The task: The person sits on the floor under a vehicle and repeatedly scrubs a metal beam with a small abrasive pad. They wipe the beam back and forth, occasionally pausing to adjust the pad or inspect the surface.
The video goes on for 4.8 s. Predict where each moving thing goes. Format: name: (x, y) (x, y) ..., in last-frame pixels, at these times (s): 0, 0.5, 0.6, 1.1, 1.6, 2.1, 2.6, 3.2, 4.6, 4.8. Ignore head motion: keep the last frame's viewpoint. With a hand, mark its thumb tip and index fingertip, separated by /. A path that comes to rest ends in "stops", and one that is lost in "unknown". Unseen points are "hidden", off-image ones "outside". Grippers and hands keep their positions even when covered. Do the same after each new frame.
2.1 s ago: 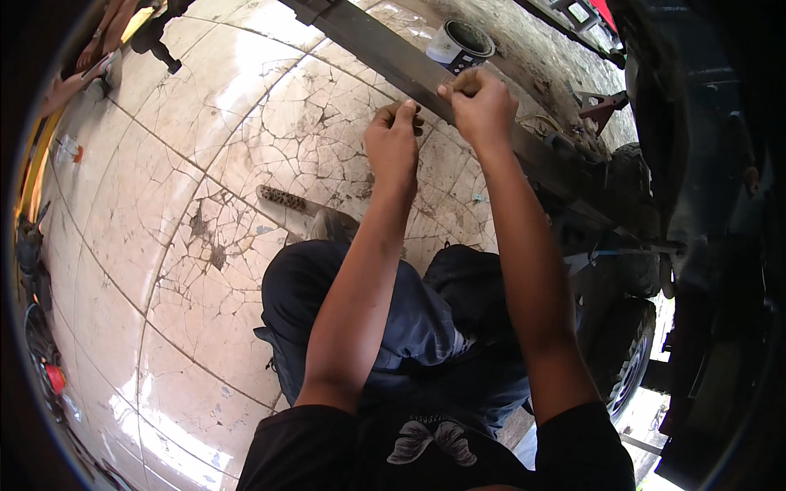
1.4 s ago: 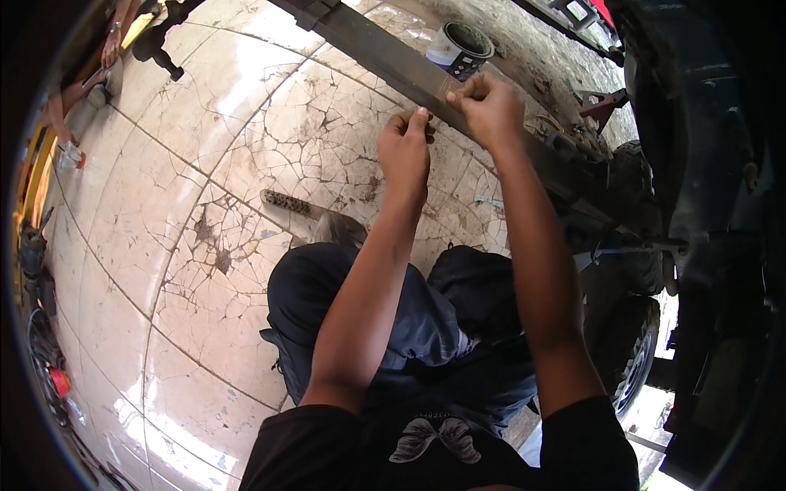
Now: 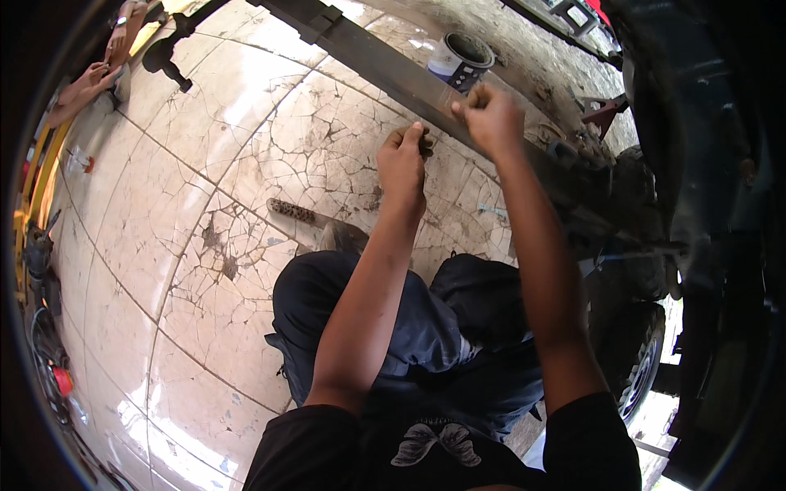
small brown abrasive pad: (462, 107) (489, 113) (491, 111) (478, 102) (468, 93) (461, 88) (450, 82) (444, 79) (434, 67) (466, 88)
right hand: (454, 102)/(470, 103) (483, 110)/(492, 108) (482, 109)/(491, 108) (466, 100)/(475, 98) (458, 96)/(471, 95) (456, 92)/(467, 91) (446, 88)/(459, 86) (441, 82)/(456, 81) (426, 75)/(440, 70) (449, 88)/(463, 86)

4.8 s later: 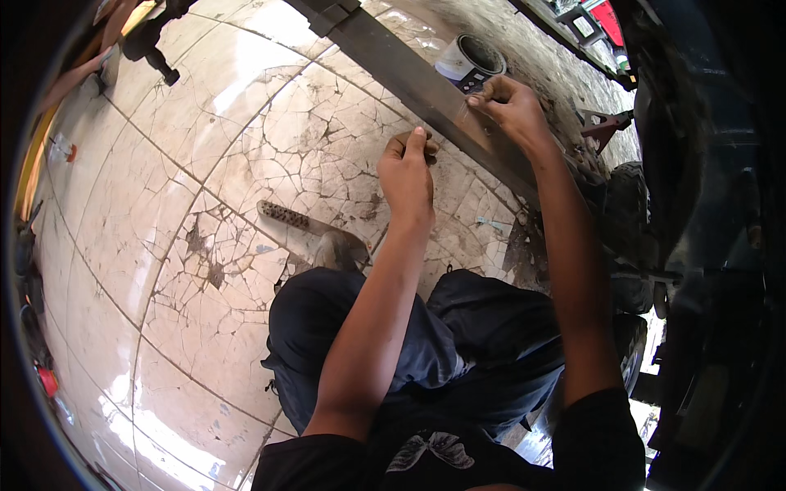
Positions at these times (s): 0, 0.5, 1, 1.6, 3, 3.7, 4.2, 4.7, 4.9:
small brown abrasive pad: (478, 98) (457, 86) (454, 88) (494, 124) (454, 197) (438, 173) (472, 157) (493, 152) (489, 146)
left hand: (418, 129)/(429, 138) (415, 129)/(425, 135) (412, 134)/(422, 139) (421, 140)/(429, 147) (461, 198)/(461, 190) (459, 179)/(454, 166) (489, 166)/(488, 148) (497, 150)/(503, 149) (495, 147)/(502, 145)
right hand: (460, 96)/(475, 96) (449, 89)/(465, 88) (445, 90)/(460, 86) (481, 128)/(494, 123) (497, 202)/(471, 193) (484, 194)/(455, 187) (470, 194)/(440, 193) (454, 197)/(431, 200) (454, 199)/(432, 203)

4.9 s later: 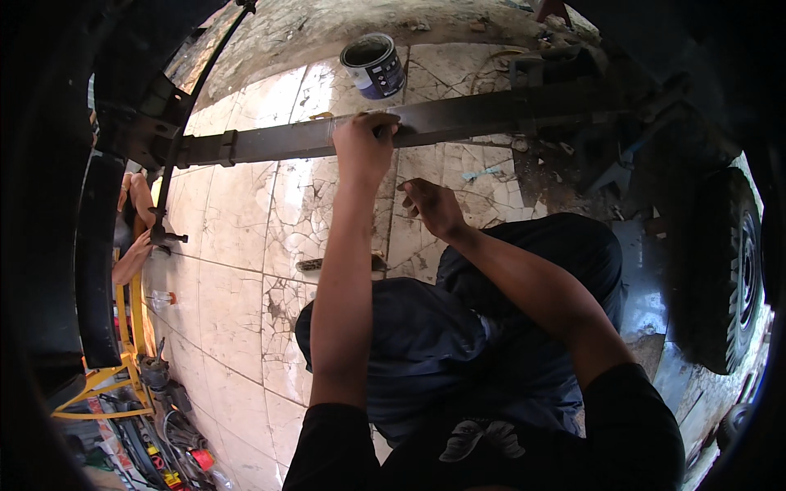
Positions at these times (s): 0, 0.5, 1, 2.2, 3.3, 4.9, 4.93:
small brown abrasive pad: (386, 128) (397, 130) (396, 123) (377, 133) (407, 129) stops
left hand: (392, 124)/(395, 117) (399, 121)/(402, 116) (394, 121)/(400, 116) (381, 134)/(390, 128) (409, 129)/(421, 124) stops
right hand: (409, 181)/(406, 194) (408, 180)/(405, 185) (474, 87)/(496, 90) (469, 79)/(493, 74) stops

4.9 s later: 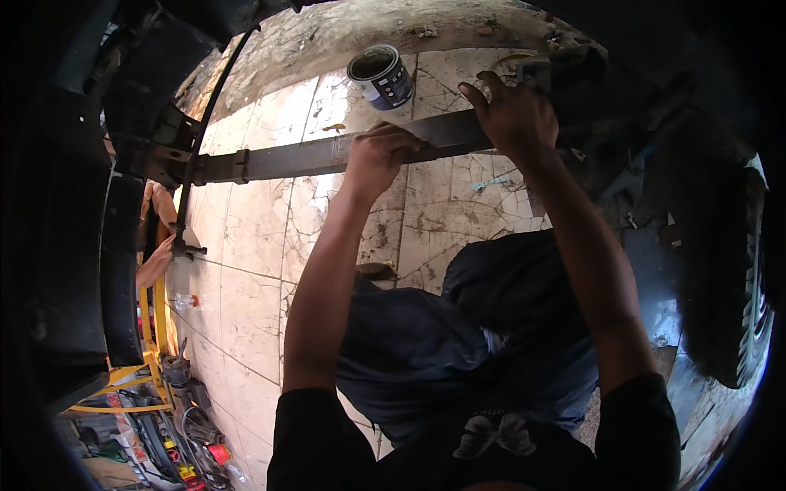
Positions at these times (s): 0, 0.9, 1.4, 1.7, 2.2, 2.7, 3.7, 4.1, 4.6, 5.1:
small brown abrasive pad: (409, 147) (423, 136) (402, 142) (384, 149) (406, 138) (432, 124) (429, 128) (396, 147) (390, 149) (422, 130)
left hand: (408, 147)/(418, 142) (424, 132)/(431, 127) (403, 140)/(414, 134) (383, 147)/(393, 142) (404, 137)/(414, 134) (426, 123)/(441, 122) (427, 129)/(439, 126) (392, 146)/(404, 142) (390, 147)/(399, 144) (416, 132)/(429, 128)
right hand: (463, 90)/(488, 79) (461, 86)/(488, 76) (463, 85)/(489, 68) (464, 87)/(491, 67) (464, 84)/(488, 55) (463, 83)/(490, 57) (461, 83)/(490, 60) stops

